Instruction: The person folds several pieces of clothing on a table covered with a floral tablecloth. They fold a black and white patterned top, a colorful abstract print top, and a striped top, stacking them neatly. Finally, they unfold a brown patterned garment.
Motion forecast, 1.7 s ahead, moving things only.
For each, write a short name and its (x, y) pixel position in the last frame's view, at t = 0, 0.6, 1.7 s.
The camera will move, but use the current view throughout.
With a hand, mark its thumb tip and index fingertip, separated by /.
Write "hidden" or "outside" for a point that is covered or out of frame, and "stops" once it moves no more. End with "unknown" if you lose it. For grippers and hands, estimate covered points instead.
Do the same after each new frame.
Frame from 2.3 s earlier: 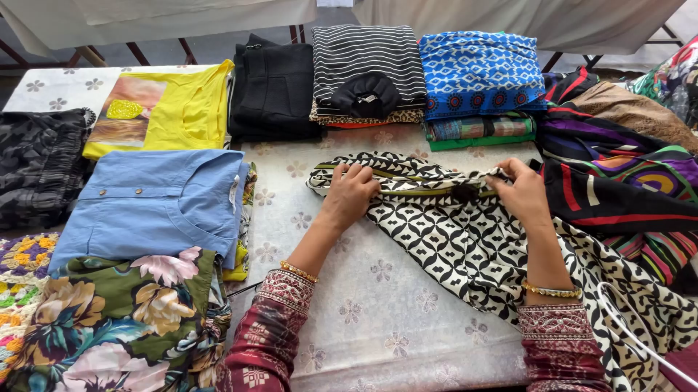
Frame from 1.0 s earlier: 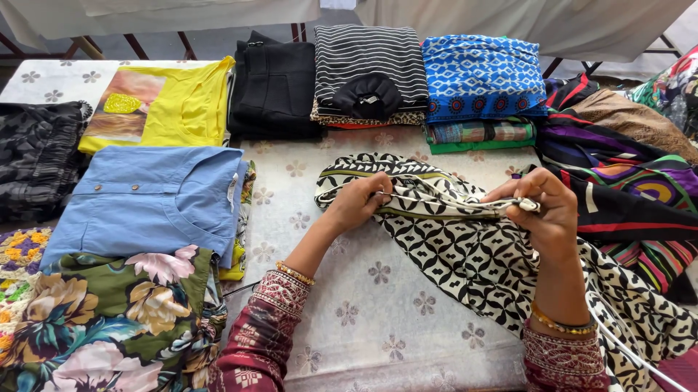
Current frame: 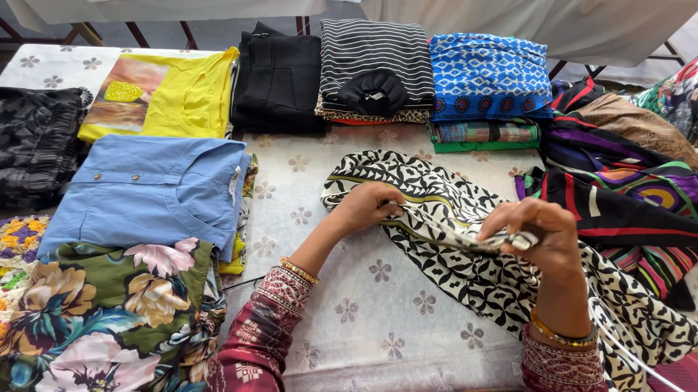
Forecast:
black and white patterned garment: (485, 261) (488, 252) (513, 257)
left hand: (399, 212)/(402, 204) (401, 208)/(415, 203) (382, 187)/(364, 131)
right hand: (503, 248)/(513, 235) (536, 170)/(551, 166) (385, 238)/(376, 220)

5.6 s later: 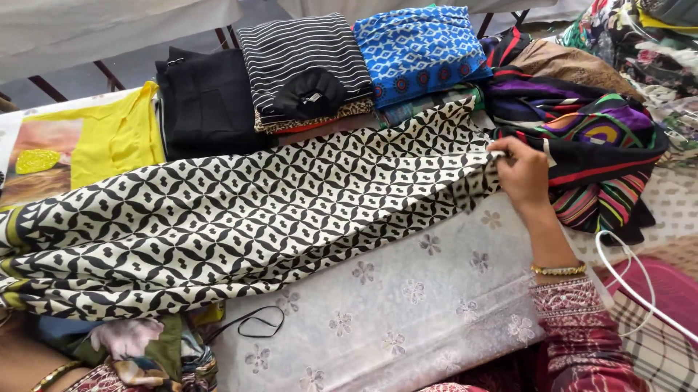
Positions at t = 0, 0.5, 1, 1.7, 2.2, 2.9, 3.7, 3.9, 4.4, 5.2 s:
black and white patterned garment: (256, 218) (263, 221) (260, 221) (285, 224) (270, 235) (280, 242) (355, 209) (370, 220) (402, 211) (401, 206)
right hand: (501, 156)/(491, 148) (482, 108)/(473, 102) (490, 190)/(473, 182) (535, 196)/(520, 193) (526, 221)/(512, 216) (398, 248)/(376, 215) (430, 175)/(431, 173) (427, 191)/(428, 171) (493, 177)/(496, 157) (490, 173)/(503, 146)

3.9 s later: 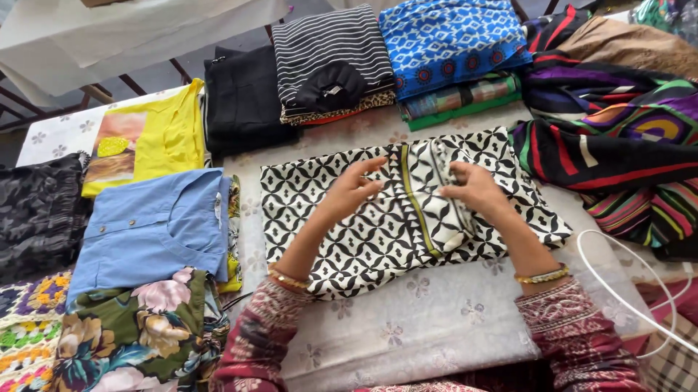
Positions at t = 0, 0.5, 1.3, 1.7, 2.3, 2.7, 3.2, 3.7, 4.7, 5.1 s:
black and white patterned garment: (382, 218) (413, 211) (410, 206) (403, 203) (404, 202) (404, 201) (409, 200) (425, 196) (471, 185) (474, 189)
left hand: (383, 184)/(385, 157) (307, 201)/(296, 173) (308, 219)/(306, 182) (350, 306)/(362, 259) (362, 272)/(353, 226) (332, 239)/(333, 219) (320, 244)/(289, 222) (342, 228)/(327, 200) (395, 171)/(417, 140) (445, 119)/(458, 114)
right hand: (441, 191)/(447, 171) (519, 179)/(527, 157) (511, 175)/(528, 146) (446, 277)/(425, 244) (437, 219)/(432, 209) (423, 224)/(417, 223) (405, 252)/(395, 236) (413, 247)/(398, 231) (458, 207)/(462, 174) (503, 212)/(509, 180)

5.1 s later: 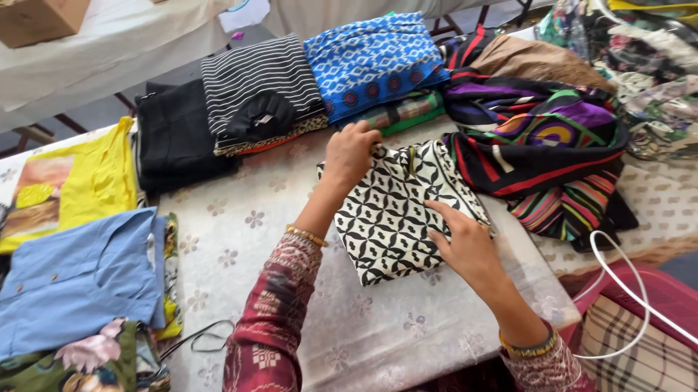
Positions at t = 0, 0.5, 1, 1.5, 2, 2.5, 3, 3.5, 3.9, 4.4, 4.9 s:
black and white patterned garment: (401, 212) (421, 209) (420, 217) (355, 211) (339, 199) (341, 228) (347, 226) (342, 233) (335, 241) (324, 262) (141, 313)
left hand: (369, 145)/(380, 140) (439, 158)/(444, 128) (434, 163)/(430, 151) (295, 180)/(293, 174) (292, 234)/(287, 228) (281, 289)/(299, 275) (294, 261)/(287, 261) (306, 273)/(280, 270) (294, 272)/(268, 226) (275, 295)/(278, 248) (68, 357)/(63, 280)
right hand: (429, 234)/(429, 202) (469, 232)/(485, 197) (467, 239)/(477, 206) (412, 202)/(413, 184) (396, 226)/(385, 224) (399, 281)/(383, 270) (406, 255)/(407, 248) (384, 271)/(397, 230) (382, 258)/(386, 235) (373, 298)/(366, 251) (212, 331)/(191, 270)

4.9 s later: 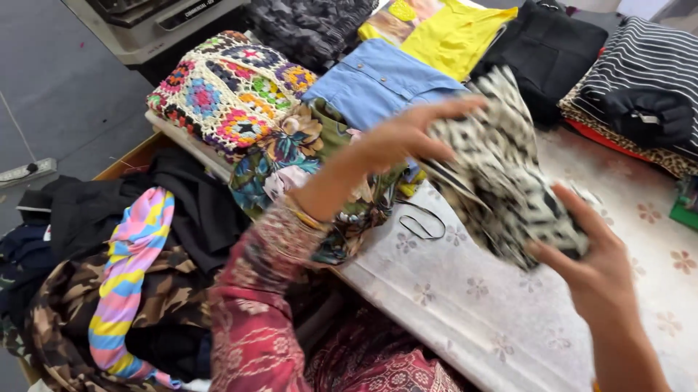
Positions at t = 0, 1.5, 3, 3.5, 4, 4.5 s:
black and white patterned garment: (502, 180) (334, 180) (343, 201) (341, 197) (333, 184) (327, 165)
left hand: (451, 159)/(487, 103) (310, 166)/(303, 124) (332, 144)/(325, 123) (324, 150)/(325, 122) (252, 174)/(264, 149) (226, 141)/(249, 108)
right hand: (525, 247)/(553, 188) (340, 228)/(312, 179) (335, 200)/(344, 158) (338, 199)/(347, 157) (306, 167)/(297, 135) (266, 187)/(254, 158)

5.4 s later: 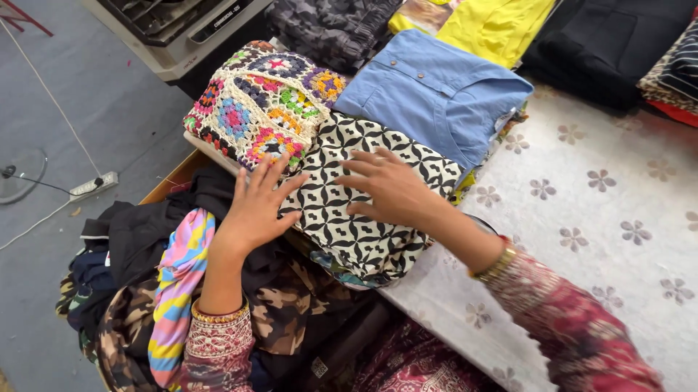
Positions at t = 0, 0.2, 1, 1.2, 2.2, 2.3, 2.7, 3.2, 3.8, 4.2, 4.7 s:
left hand: (298, 212)/(303, 169) (306, 213)/(309, 169) outside outside outside outside (670, 298)/outside (597, 118)/(614, 113) (574, 77)/(592, 72) (624, 143)/(618, 93) (582, 124)/(617, 82)
right hand: (345, 214)/(337, 180) (455, 203)/(450, 174) outside outside outside outside outside outside outside outside outside

